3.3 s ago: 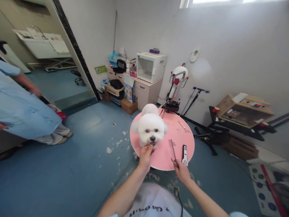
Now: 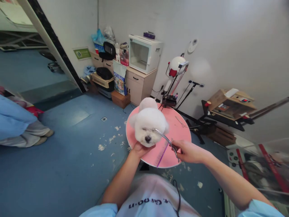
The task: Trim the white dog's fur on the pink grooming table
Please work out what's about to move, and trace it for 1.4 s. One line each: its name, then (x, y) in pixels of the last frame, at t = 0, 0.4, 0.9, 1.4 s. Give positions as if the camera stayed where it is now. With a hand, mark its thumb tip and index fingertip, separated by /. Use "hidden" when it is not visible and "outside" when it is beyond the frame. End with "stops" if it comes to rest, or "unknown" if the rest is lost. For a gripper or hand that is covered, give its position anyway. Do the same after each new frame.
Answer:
curved silver grooming scissors: (167, 140) (164, 143) (165, 144) (166, 146)
right hand: (180, 154)/(174, 153) (177, 156)/(172, 156) (172, 154)/(168, 153) (176, 159)/(169, 152)

